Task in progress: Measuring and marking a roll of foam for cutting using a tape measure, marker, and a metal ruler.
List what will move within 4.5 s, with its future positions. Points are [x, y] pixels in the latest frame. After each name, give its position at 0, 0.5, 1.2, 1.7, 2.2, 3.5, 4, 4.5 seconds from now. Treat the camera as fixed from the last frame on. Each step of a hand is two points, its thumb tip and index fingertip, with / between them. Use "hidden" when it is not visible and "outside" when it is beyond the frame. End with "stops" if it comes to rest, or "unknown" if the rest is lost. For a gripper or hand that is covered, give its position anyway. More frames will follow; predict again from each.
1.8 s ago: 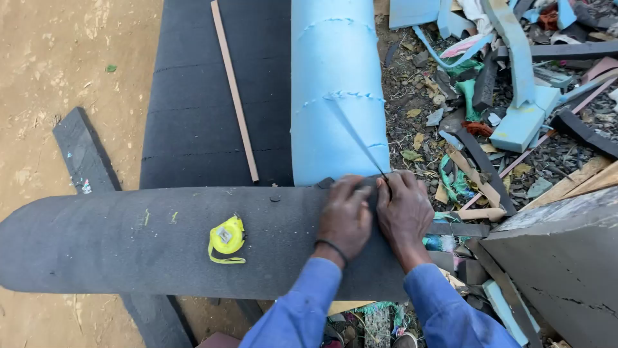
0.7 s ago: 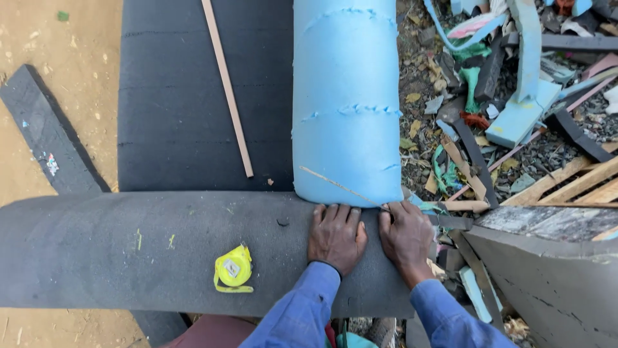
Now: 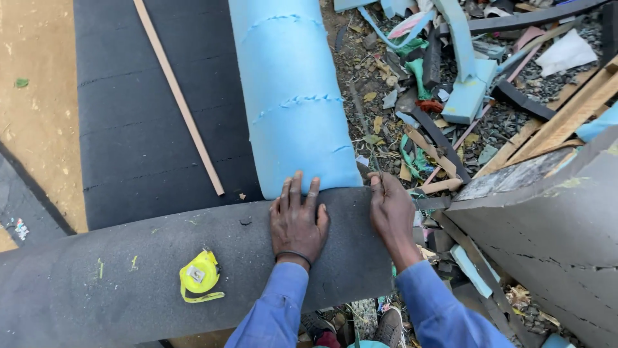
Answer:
yellow tape measure: [199, 275] [199, 275] [199, 275] [199, 275] [199, 275] [199, 275] [312, 297] [278, 227]
long thin metal blade with wrapped handle: [366, 135] [343, 149] [345, 149] [405, 149] [419, 228] [380, 223] [346, 242] [377, 173]
left hand: [321, 206]/[317, 180] [344, 188]/[334, 159] [343, 182]/[335, 148] [348, 188]/[339, 162] [342, 194]/[336, 169] [237, 269]/[190, 250] [324, 294]/[316, 277] [287, 228]/[288, 218]
right hand: [374, 177]/[369, 178] [358, 184]/[360, 181] [354, 178]/[358, 176] [405, 187]/[394, 185] [413, 265]/[405, 254] [378, 263]/[377, 264] [320, 284]/[311, 273] [357, 219]/[358, 212]

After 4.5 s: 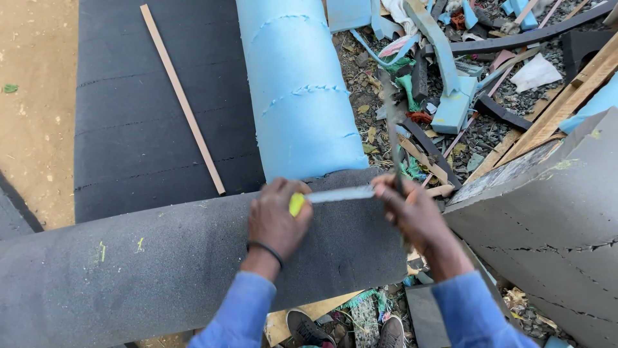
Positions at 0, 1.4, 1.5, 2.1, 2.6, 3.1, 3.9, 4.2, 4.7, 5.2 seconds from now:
yellow tape measure: [295, 204] [273, 200] [273, 200] [275, 200] [276, 201] [270, 199] [276, 254] [284, 257] stops
long thin metal blade with wrapped handle: [394, 145] [365, 256] [386, 262] [396, 234] [340, 233] [341, 241] [360, 283] [390, 297] [385, 283] [382, 286]
left hand: [305, 202]/[306, 194] [280, 190]/[279, 190] [280, 190]/[279, 190] [282, 190]/[280, 189] [282, 189]/[281, 188] [276, 186]/[276, 186] [284, 237]/[286, 231] [292, 238]/[294, 236] [290, 245]/[290, 242] [291, 246]/[293, 244]
right hand: [376, 190]/[374, 186] [383, 292]/[369, 265] [398, 295]/[385, 254] [340, 215]/[339, 218] [313, 206]/[311, 192] [317, 218]/[312, 207] [353, 282]/[343, 277] [380, 281]/[384, 245] [372, 241]/[380, 217] [368, 258]/[379, 221]

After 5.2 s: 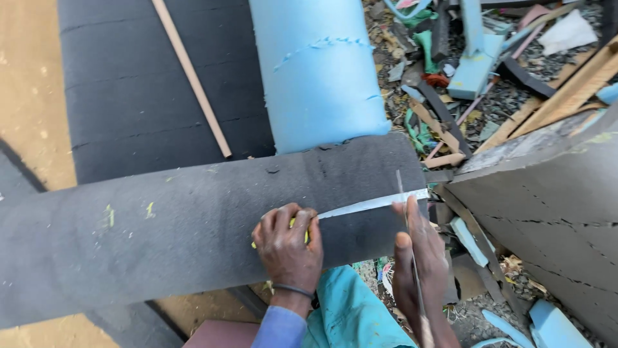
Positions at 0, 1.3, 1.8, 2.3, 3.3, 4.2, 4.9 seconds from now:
yellow tape measure: [301, 232] [295, 228] [293, 228] [302, 244] [324, 282] [309, 277] [325, 282]
long thin metal blade with wrapped handle: [414, 266] [363, 290] [364, 292] [408, 323] [471, 249] [440, 247] [461, 241]
left hand: [313, 219]/[315, 217] [307, 215]/[307, 212] [305, 215]/[305, 213] [314, 228]/[315, 229] [331, 264]/[333, 263] [316, 263]/[315, 264] [334, 269]/[335, 269]
right hand: [402, 237]/[412, 198] [352, 266]/[345, 238] [348, 257]/[339, 231] [395, 310]/[387, 303] [432, 247]/[430, 240] [429, 249]/[423, 225] [463, 271]/[441, 239]

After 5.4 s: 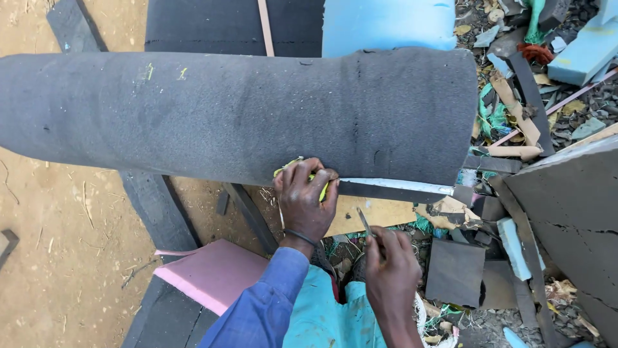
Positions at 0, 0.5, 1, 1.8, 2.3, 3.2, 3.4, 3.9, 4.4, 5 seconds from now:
yellow tape measure: [319, 187] [308, 181] [311, 185] [303, 183] [289, 144] [285, 84] stops
long thin metal blade with wrapped handle: [373, 240] [346, 249] [341, 247] [347, 243] [360, 228] [399, 160] [392, 196] [365, 171] [357, 187] [350, 243]
left hand: [332, 178]/[334, 178] [323, 176]/[325, 179] [326, 176]/[323, 175] [316, 170]/[315, 172] [300, 124]/[303, 128] [294, 77]/[285, 72] stops
right hand: [371, 242]/[371, 232] [347, 212]/[350, 219] [345, 209]/[346, 214] [353, 209]/[354, 216] [357, 217]/[358, 226] [363, 95]/[358, 80] [358, 125]/[354, 108] [360, 161]/[362, 130] [354, 190]/[362, 158] [352, 199]/[352, 203]

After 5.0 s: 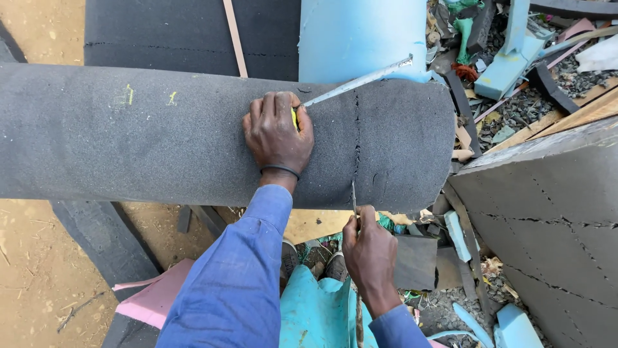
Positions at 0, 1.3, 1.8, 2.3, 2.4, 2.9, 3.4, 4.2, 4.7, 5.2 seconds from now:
yellow tape measure: [293, 118] [295, 117] [300, 114] [301, 113] [300, 112] [297, 110] [291, 106] [199, 86] [231, 69] [231, 79]
long thin metal blade with wrapped handle: [357, 261] [384, 199] [404, 129] [400, 129] [399, 126] [397, 126] [398, 118] [341, 140] [367, 148] [330, 98]
left hand: [300, 110]/[295, 107] [302, 108]/[296, 106] [307, 104]/[298, 105] [307, 109]/[300, 103] [305, 108]/[299, 103] [304, 106]/[301, 98] [295, 104]/[299, 104] [209, 86]/[209, 86] [242, 73]/[242, 69] [244, 84]/[241, 80]
right hand: [355, 219]/[355, 223] [384, 211]/[380, 217] [403, 136]/[402, 148] [397, 138]/[399, 148] [399, 138]/[400, 149] [400, 134]/[399, 151] [399, 125]/[402, 148] [338, 161]/[348, 135] [368, 178]/[372, 139] [332, 134]/[331, 93]

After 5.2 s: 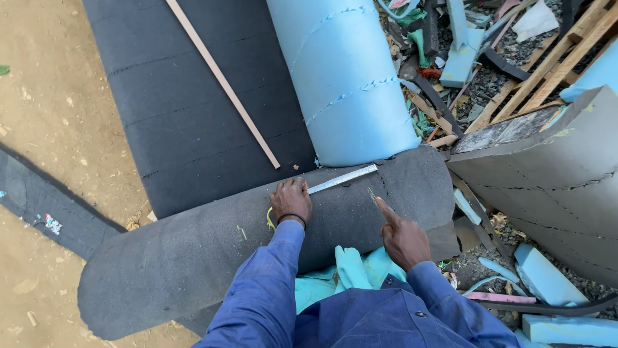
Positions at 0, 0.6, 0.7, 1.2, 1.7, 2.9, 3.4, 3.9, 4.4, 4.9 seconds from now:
yellow tape measure: [296, 194] [297, 193] [296, 193] [295, 194] [297, 193] [273, 201] [275, 196] [270, 197] stops
long thin metal blade with wrapped handle: [379, 205] [331, 190] [341, 184] [465, 178] [384, 204] [387, 190] [394, 171] [381, 199] [390, 227] [343, 240]
left hand: [305, 193]/[304, 194] [306, 190]/[305, 190] [305, 189]/[304, 190] [302, 189]/[306, 190] [305, 181]/[304, 185] [278, 198]/[282, 195] [277, 193]/[282, 189] [271, 194]/[281, 193] [275, 198]/[276, 196] [273, 196]/[280, 192]
right hand: [390, 229]/[377, 200] [341, 207]/[330, 191] [344, 198]/[337, 178] [420, 168]/[417, 148] [371, 184]/[368, 168] [372, 191]/[372, 170] [379, 179]/[377, 161] [362, 189]/[365, 175] [350, 193]/[353, 175] [307, 223]/[308, 213]

